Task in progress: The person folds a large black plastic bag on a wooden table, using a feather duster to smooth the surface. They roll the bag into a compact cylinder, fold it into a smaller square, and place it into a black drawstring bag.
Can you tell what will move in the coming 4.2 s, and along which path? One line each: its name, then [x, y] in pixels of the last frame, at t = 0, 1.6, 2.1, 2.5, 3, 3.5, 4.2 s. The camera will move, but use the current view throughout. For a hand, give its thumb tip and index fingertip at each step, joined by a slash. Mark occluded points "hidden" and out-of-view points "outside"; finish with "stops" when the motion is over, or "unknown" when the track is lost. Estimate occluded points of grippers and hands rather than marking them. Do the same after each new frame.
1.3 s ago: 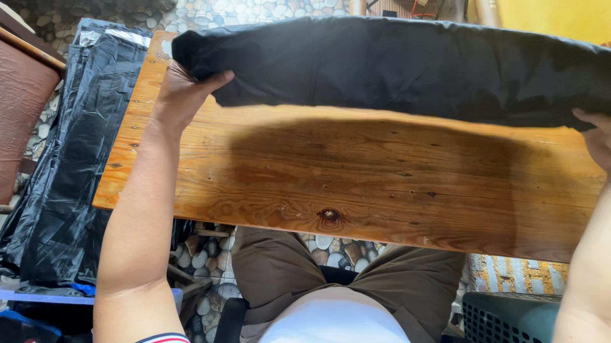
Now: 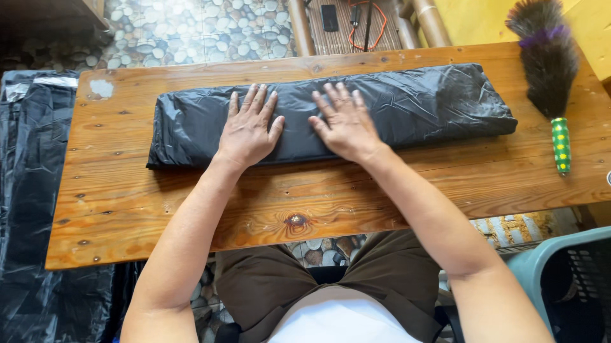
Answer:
feather duster with green handle: [550, 81] [550, 81] [478, 91] [431, 97] [257, 148] [441, 134] [371, 140]
left hand: [285, 120]/[276, 97] [193, 119]/[185, 100] [161, 104]/[168, 95] [137, 99]/[161, 92] [142, 97]/[174, 91] [150, 97]/[174, 93] [157, 99]/[169, 91]
right hand: [311, 120]/[316, 96] [487, 103]/[490, 95] unknown

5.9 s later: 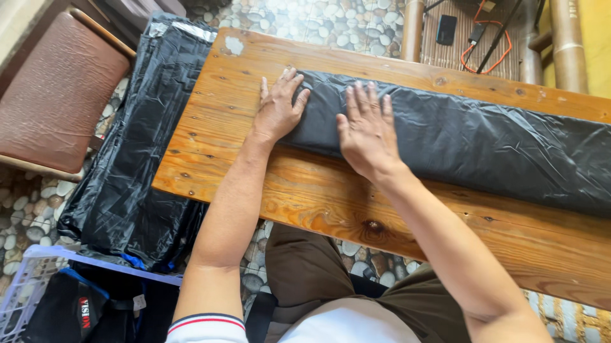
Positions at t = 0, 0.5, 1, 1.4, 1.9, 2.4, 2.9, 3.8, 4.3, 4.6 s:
folded black plastic bag: [449, 138] [439, 137] [435, 133] [439, 135] [443, 134] [442, 137] [443, 136] [462, 139] stops
left hand: [310, 90]/[303, 77] [309, 90]/[303, 76] [276, 113]/[250, 107] [285, 119]/[259, 124] [314, 112]/[287, 100] [309, 109]/[290, 99] [322, 121]/[312, 106] [327, 139]/[331, 95] [324, 147]/[325, 104] [326, 149]/[341, 116]
right hand: [339, 117]/[351, 90] [314, 109]/[325, 87] [315, 109]/[325, 88] [316, 108]/[326, 86] [317, 106]/[327, 85] [318, 108]/[328, 83] [319, 110]/[327, 86] [344, 78]/[333, 80] [347, 86]/[353, 76] [351, 86]/[357, 71]

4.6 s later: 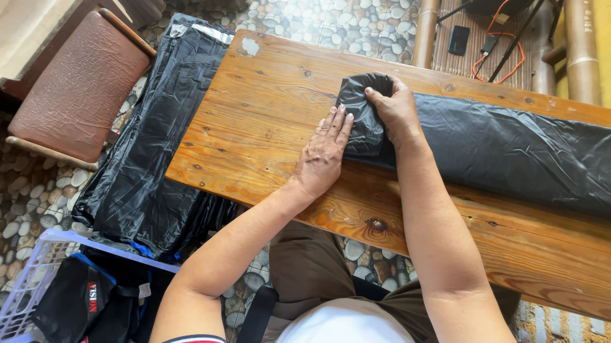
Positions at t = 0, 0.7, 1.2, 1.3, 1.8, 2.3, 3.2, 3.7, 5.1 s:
folded black plastic bag: [473, 145] [476, 148] [475, 149] [477, 149] [481, 149] [483, 147] [509, 152] [515, 148] [515, 153]
left hand: [334, 148]/[350, 116] [371, 176]/[374, 139] [374, 176]/[373, 143] [373, 174]/[373, 142] [350, 145]/[328, 127] [363, 132]/[338, 115] [383, 149]/[364, 99] [382, 145]/[369, 95] [376, 152]/[395, 116]
right hand: [362, 88]/[368, 74] [376, 92]/[381, 69] [338, 95]/[361, 77] [342, 93]/[362, 78] [348, 91]/[362, 78] [372, 81]/[372, 67] [415, 79]/[399, 58] [404, 80]/[404, 62] [428, 100]/[438, 84]

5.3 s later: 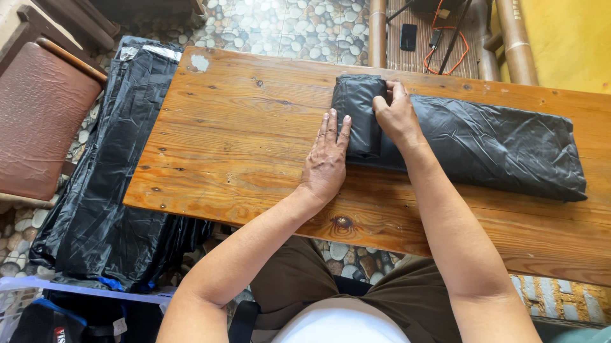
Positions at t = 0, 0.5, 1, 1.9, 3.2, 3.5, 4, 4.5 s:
left hand: [335, 152]/[347, 118] [336, 153]/[350, 121] [334, 155]/[351, 122] [338, 154]/[357, 117] [375, 117]/[380, 95] [384, 113]/[387, 92] [384, 115]/[391, 93] [374, 119]/[381, 95]
right hand: [377, 101]/[382, 86] [353, 111]/[365, 90] [363, 130]/[385, 102] [383, 147]/[386, 123] [375, 149]/[377, 123] [375, 149]/[377, 124] [376, 149]/[379, 125] [390, 138]/[393, 114]

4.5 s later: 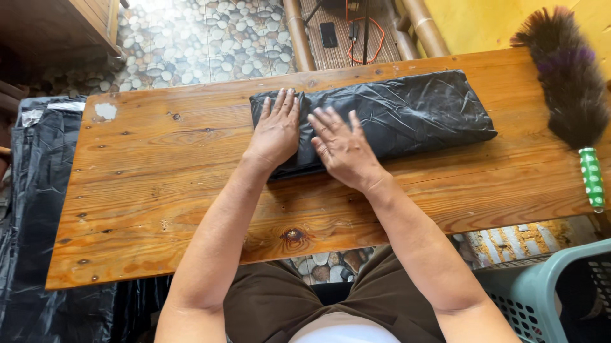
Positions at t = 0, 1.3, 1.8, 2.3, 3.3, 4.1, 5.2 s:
folded black plastic bag: [374, 121] [361, 126] [359, 122] [361, 120] [361, 120] [360, 118] [305, 126]
left hand: [296, 125]/[297, 101] [318, 130]/[302, 110] [323, 134]/[301, 117] [330, 149]/[298, 117] [304, 174]/[298, 125] [300, 166]/[288, 116] [245, 146]/[214, 123]
right hand: [312, 141]/[310, 117] [447, 150]/[440, 148] [417, 124]/[423, 122] [416, 125]/[423, 121] [408, 126]/[416, 123] [406, 121]/[420, 119] [379, 136]/[399, 107]

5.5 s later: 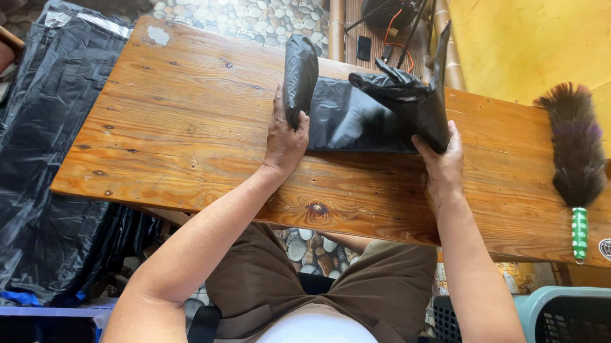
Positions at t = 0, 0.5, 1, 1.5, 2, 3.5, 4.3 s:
folded black plastic bag: [365, 110] [362, 110] [354, 110] [352, 108] [351, 110] [347, 110] [347, 106]
left hand: [300, 113]/[280, 80] [303, 113]/[283, 82] [304, 114]/[284, 81] [316, 119]/[294, 83] [328, 135]/[312, 88] [301, 113]/[281, 87] [314, 131]/[297, 87]
right hand: [412, 135]/[445, 119] [417, 142]/[443, 113] [412, 144]/[399, 108] [399, 139]/[376, 112] [397, 142]/[403, 98] [372, 152]/[357, 111] [343, 143]/[322, 113]

